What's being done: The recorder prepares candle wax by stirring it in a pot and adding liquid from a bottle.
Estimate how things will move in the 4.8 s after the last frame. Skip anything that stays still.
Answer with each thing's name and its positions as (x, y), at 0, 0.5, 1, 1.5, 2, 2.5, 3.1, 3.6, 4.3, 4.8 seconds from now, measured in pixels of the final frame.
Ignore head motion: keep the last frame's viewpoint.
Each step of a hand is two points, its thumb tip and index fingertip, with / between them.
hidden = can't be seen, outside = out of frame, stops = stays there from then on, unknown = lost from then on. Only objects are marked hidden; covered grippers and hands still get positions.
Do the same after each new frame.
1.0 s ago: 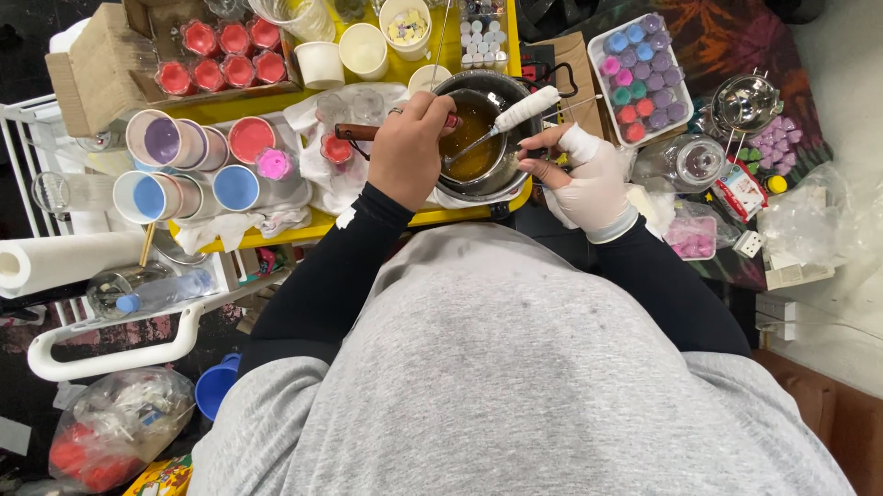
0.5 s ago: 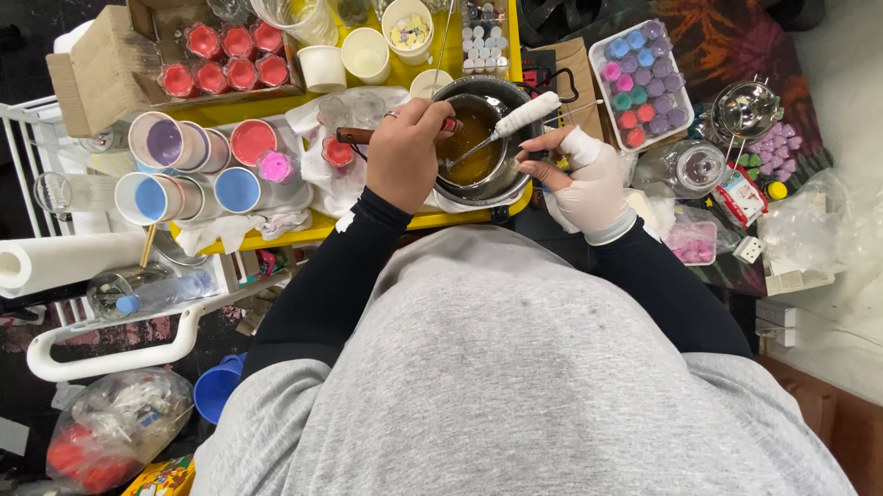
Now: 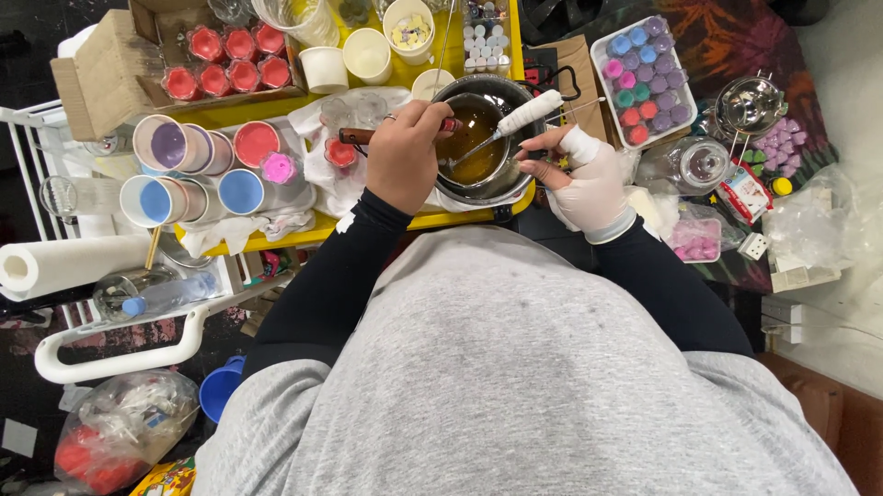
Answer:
small dark bottle cap: (534, 154) (539, 155) (544, 154) (544, 155) (542, 155) (543, 156) (545, 155) (564, 145) stops
left hand: (433, 132)/(449, 113) (442, 130)/(452, 113) (442, 132)/(455, 117) (442, 134)/(455, 119) (447, 136)/(457, 122) (448, 134)/(458, 120) (450, 134)/(459, 120) (457, 132)/(459, 120) (446, 135)/(457, 122) (442, 135)/(454, 120)
right hand: (524, 165)/(530, 148) (528, 165)/(534, 148) (532, 164)/(539, 147) (530, 163)/(537, 146) (529, 165)/(537, 147) (529, 165)/(537, 148) (532, 164)/(540, 147) (547, 156)/(558, 136) stops

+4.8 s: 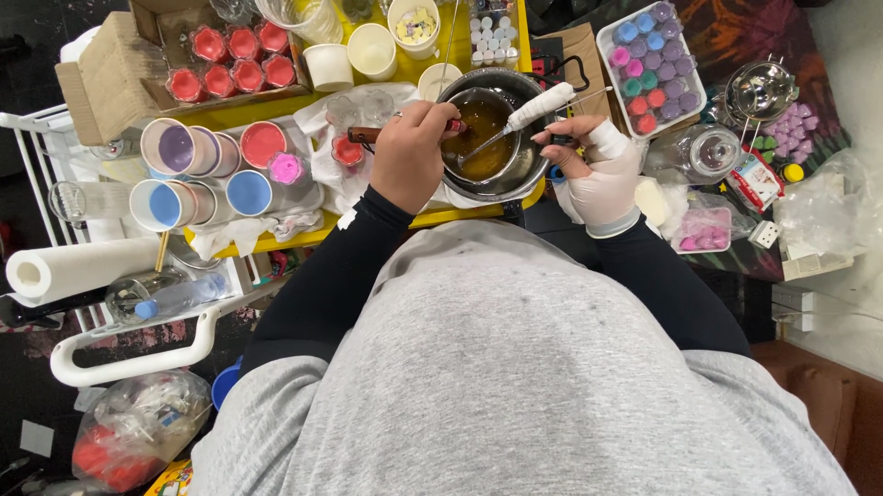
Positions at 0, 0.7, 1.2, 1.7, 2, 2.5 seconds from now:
small dark bottle cap: (560, 139) (556, 140) (557, 139) (556, 142) (555, 141) (541, 142)

